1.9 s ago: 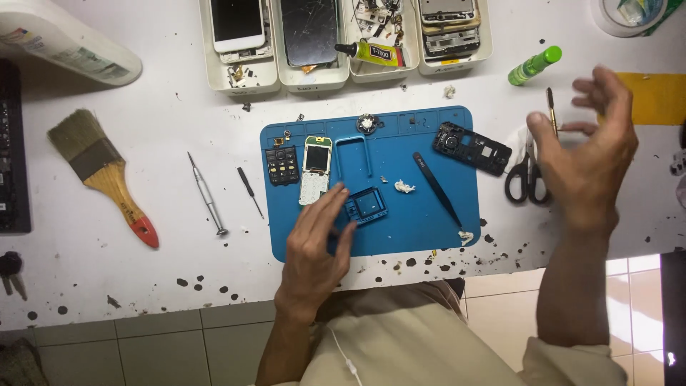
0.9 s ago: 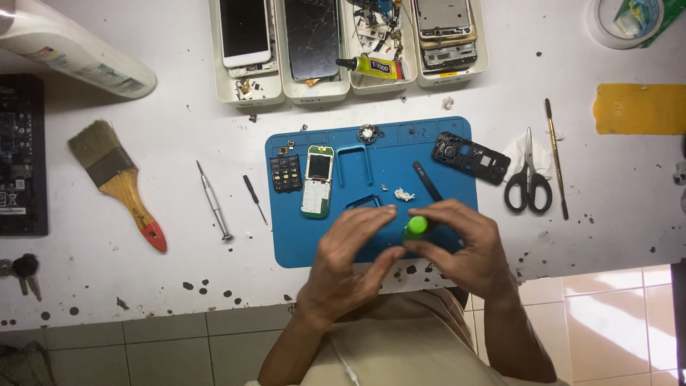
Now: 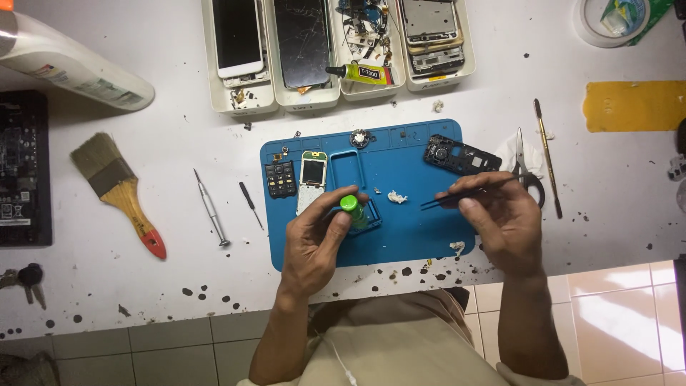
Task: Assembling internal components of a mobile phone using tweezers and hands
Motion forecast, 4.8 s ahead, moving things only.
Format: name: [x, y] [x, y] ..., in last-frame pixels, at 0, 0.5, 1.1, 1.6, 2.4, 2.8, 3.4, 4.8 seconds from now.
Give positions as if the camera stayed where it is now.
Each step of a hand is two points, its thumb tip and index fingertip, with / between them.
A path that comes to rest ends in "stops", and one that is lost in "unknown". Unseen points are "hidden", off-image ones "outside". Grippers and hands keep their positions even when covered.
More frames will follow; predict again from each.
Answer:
small green bottle: [353, 210] [342, 209] [337, 222] [358, 224] [360, 232] [359, 230] [368, 230] [372, 238]
black tweezers: [466, 195] [449, 196] [441, 205] [462, 238] [420, 248] [452, 228] [461, 219] [465, 241]
small white tissue wad: [398, 197] [398, 197] [393, 199] [380, 227] [380, 219] [384, 221] [384, 220] [389, 239]
left hand: [348, 215]/[357, 191] [329, 213]/[354, 194] [349, 221]/[360, 211] [360, 231]/[356, 204] [377, 233]/[370, 225] [376, 231]/[367, 222] [379, 229]/[384, 226] [385, 240]/[378, 229]
right hand: [460, 202]/[459, 188] [436, 203]/[437, 196] [423, 204]/[421, 201] [439, 238]/[438, 231] [415, 243]/[409, 238] [436, 230]/[430, 223] [451, 223]/[444, 212] [446, 245]/[437, 237]

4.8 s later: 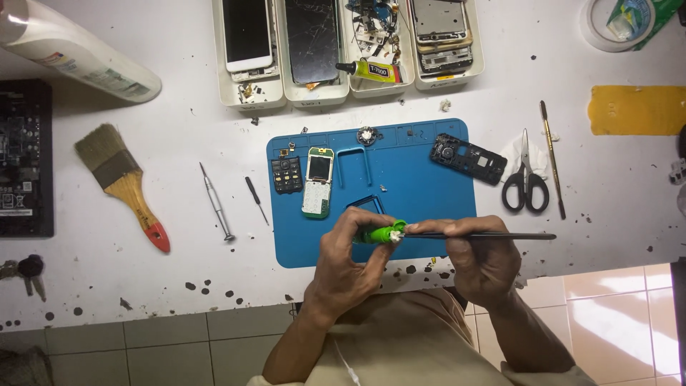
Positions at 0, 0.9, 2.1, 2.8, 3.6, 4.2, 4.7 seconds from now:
small green bottle: [381, 234] [379, 237] [416, 224] [403, 199] [501, 86] [494, 93] [494, 93]
black tweezers: [479, 236] [482, 239] [510, 245] [477, 182] [568, 191] [506, 209] [448, 212]
small white tissue wad: [396, 236] [393, 236] [430, 226] [438, 180] [548, 179] [440, 215] [386, 220]
left hand: [393, 236]/[387, 225] [393, 238]/[393, 229] [427, 236]/[429, 206] [414, 213]/[412, 164] [507, 101]/[511, 85] [434, 119]/[425, 120] [355, 229]/[355, 200]
right hand: [454, 242]/[445, 234] [459, 243]/[449, 235] [488, 246]/[487, 238] [482, 185]/[471, 176] [577, 194]/[570, 182] [489, 216]/[489, 208] [424, 216]/[423, 213]

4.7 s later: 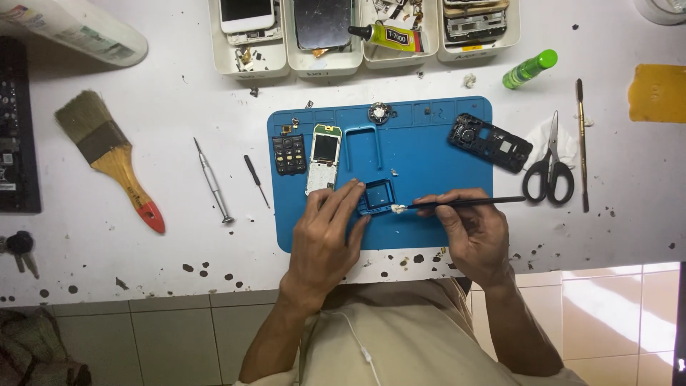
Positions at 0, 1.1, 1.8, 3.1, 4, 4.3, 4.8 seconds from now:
black tweezers: [466, 203] [421, 233] [426, 237] [422, 239] [424, 243] stops
small white tissue wad: [398, 208] [376, 208] [385, 201] stops
left hand: [363, 216]/[365, 186] [360, 213]/[370, 191] [362, 213]/[377, 197] [364, 214]/[376, 196] [364, 215]/[374, 199] [362, 214]/[373, 196] [360, 216]/[367, 195]
right hand: [440, 206]/[439, 202] [400, 225]/[396, 225] [409, 228]/[404, 223] [405, 232]/[399, 228] stops

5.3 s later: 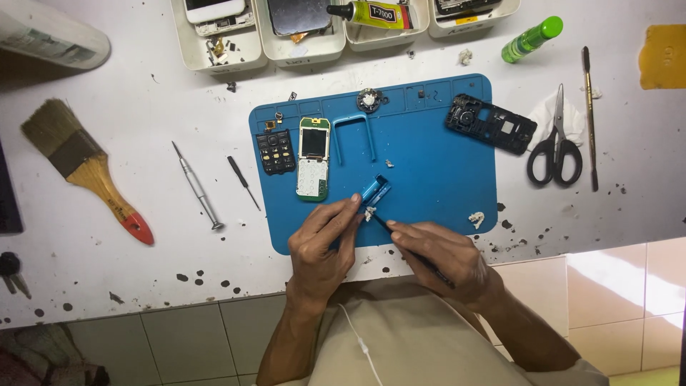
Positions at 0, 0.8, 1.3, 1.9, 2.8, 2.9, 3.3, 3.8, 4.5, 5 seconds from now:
black tweezers: [414, 251] [426, 233] [426, 228] [433, 211] [432, 221] [431, 220] [425, 233] [427, 232] stops
small white tissue wad: [370, 213] [381, 199] [372, 202] [373, 205] [376, 208] [376, 208] [374, 207] [380, 204] [383, 198] [381, 204]
right hand: [394, 241]/[388, 239] [411, 226]/[406, 220] [404, 219]/[404, 212] [412, 208]/[406, 200] [414, 220]/[404, 215] [411, 221]/[401, 214] [410, 234]/[398, 228] [409, 225]/[402, 223] stops

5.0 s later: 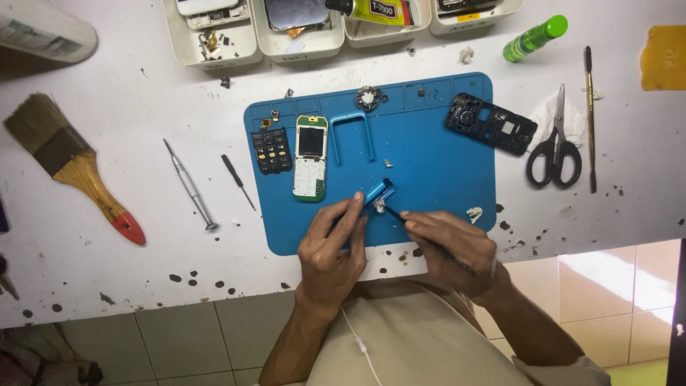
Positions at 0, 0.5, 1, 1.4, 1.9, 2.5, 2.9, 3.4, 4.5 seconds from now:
black tweezers: [430, 239] [423, 246] [424, 242] [428, 239] [428, 233] [449, 223] [438, 229] [428, 241] [445, 227]
small white tissue wad: [379, 206] [373, 215] [372, 214] [374, 215] [373, 215] [386, 207] [379, 214] [376, 214] [393, 201]
left hand: [359, 216]/[362, 192] [358, 218]/[363, 197] [358, 215]/[365, 193] [357, 216]/[365, 197] [358, 216]/[365, 197] [358, 217]/[363, 202] [359, 216]/[369, 202] [363, 217]/[372, 204] [368, 218]/[379, 207]
right hand: [408, 229]/[400, 226] [407, 239]/[396, 236] [404, 233]/[395, 228] [404, 230]/[398, 227] [408, 226]/[403, 221] [429, 218]/[423, 214] [416, 222]/[413, 219] [405, 234]/[398, 230] [425, 218]/[418, 216]

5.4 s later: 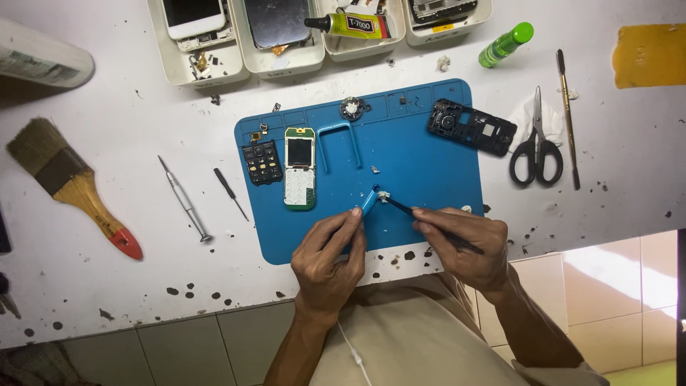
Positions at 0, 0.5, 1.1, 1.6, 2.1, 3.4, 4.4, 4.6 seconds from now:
black tweezers: [433, 225] [431, 224] [425, 238] [426, 239] [428, 237] [430, 229] [432, 232] [432, 225]
small white tissue wad: [384, 195] [383, 191] [373, 206] [374, 209] [376, 206] [383, 199] [380, 198] [383, 190]
right hand: [423, 223]/[413, 216] [423, 221]/[412, 214] [416, 233]/[402, 228] [416, 235]/[404, 231] [418, 234]/[407, 230] [423, 226]/[413, 219] [418, 226]/[408, 219] [423, 222]/[411, 215]

